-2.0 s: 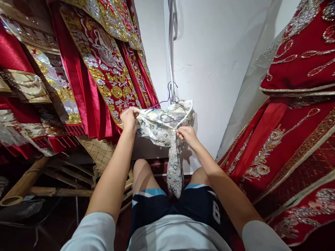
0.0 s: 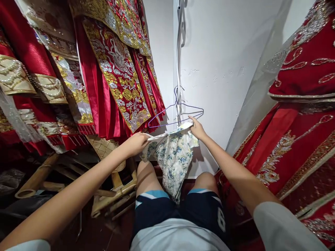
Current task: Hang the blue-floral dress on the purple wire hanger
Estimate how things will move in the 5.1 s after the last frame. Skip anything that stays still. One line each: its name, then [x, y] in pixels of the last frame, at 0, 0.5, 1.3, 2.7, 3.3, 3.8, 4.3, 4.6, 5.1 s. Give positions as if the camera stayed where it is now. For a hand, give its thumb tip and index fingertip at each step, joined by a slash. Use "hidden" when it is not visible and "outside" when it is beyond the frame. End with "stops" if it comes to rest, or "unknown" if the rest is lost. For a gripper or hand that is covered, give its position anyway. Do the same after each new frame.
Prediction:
blue-floral dress: [174, 155] [172, 152] [175, 154] [181, 147] [168, 159] [168, 153] [176, 142] [179, 143] [175, 144]
purple wire hanger: [176, 113] [176, 113] [185, 114] [180, 106] [150, 114] [175, 113] [177, 105] [180, 108] [180, 108]
left hand: [150, 141]/[149, 145] [151, 134]/[152, 135] [154, 121]/[155, 124] [155, 109]/[154, 111] [155, 105]/[160, 115] unknown
right hand: [191, 128]/[186, 120] [188, 127]/[184, 122] [195, 129]/[194, 131] [224, 113]/[213, 116] [183, 159]/[168, 145] [195, 136]/[198, 120] [190, 123]/[196, 108] [194, 148]/[191, 149] [183, 148]/[187, 155]

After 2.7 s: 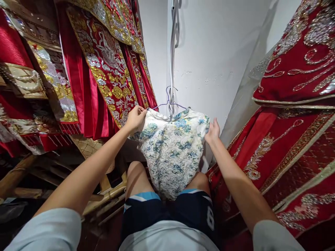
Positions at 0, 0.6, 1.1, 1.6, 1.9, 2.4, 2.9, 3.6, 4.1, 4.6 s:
blue-floral dress: [173, 149] [159, 161] [160, 154] [167, 143] [171, 144] [167, 146] [172, 145] [170, 139] [171, 144] [176, 145]
purple wire hanger: [171, 107] [140, 115] [166, 114] [169, 106] [171, 109] stops
left hand: [146, 110]/[146, 111] [147, 106]/[152, 116] unknown
right hand: [214, 116]/[203, 118] [172, 161]/[158, 146] [186, 138]/[190, 122] [182, 124]/[188, 110] [185, 149]/[182, 150] [174, 149]/[178, 156] [172, 155]/[172, 161] [179, 111]/[179, 116] [175, 126]/[176, 132] [178, 148]/[179, 154]

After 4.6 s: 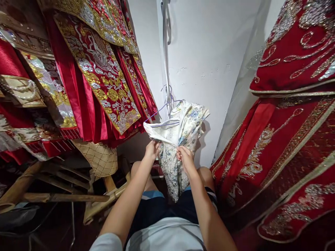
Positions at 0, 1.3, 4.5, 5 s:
blue-floral dress: [176, 143] [179, 160] [144, 143] [159, 144]
left hand: [157, 139]/[157, 140] [177, 146]/[172, 148] unknown
right hand: [178, 146]/[179, 152] [179, 132]/[178, 131] [193, 145]/[182, 132] [193, 147]/[185, 145]

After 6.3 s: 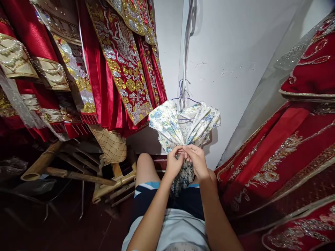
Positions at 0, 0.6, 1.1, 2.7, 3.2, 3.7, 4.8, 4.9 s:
blue-floral dress: [183, 136] [180, 133] [178, 138] [191, 139] [193, 181] [189, 163] [176, 149] [176, 149]
left hand: [185, 153]/[186, 148] [183, 139]/[182, 137] [183, 154]/[180, 157] [167, 136]/[168, 140] [210, 157]/[215, 160] [177, 164]/[167, 165] [156, 117]/[154, 113] [156, 116]/[155, 111]
right hand: [183, 147]/[184, 151] [177, 126]/[181, 132] [185, 94]/[188, 95] [191, 148]/[194, 154] unknown

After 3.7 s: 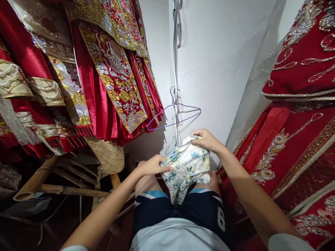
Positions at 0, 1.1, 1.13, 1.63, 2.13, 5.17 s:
blue-floral dress: [186, 169] [173, 155] [174, 155] [171, 155] [181, 149] [169, 138]
purple wire hanger: [174, 114] [178, 114] [178, 114] [181, 113] [180, 109] [186, 104]
left hand: [175, 171]/[165, 173] [151, 125]/[150, 121] [151, 124]/[150, 119] [158, 119]/[159, 113] [155, 118]/[158, 118] [147, 125]/[158, 125]
right hand: [193, 144]/[190, 142] [186, 129]/[183, 130] [186, 129]/[182, 130] [187, 130]/[183, 131] [205, 116]/[208, 106] [196, 121]/[199, 109]

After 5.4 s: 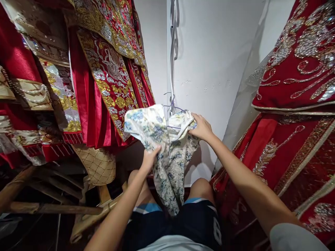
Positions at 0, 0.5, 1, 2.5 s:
blue-floral dress: [166, 148] [172, 154] [173, 154] [176, 152]
left hand: [158, 147]/[157, 143] [170, 169]/[165, 159] [176, 171]/[170, 160] [172, 132]/[172, 123]
right hand: [190, 131]/[190, 115] [176, 159]/[180, 161] [181, 159]/[187, 170] [178, 119]/[177, 126]

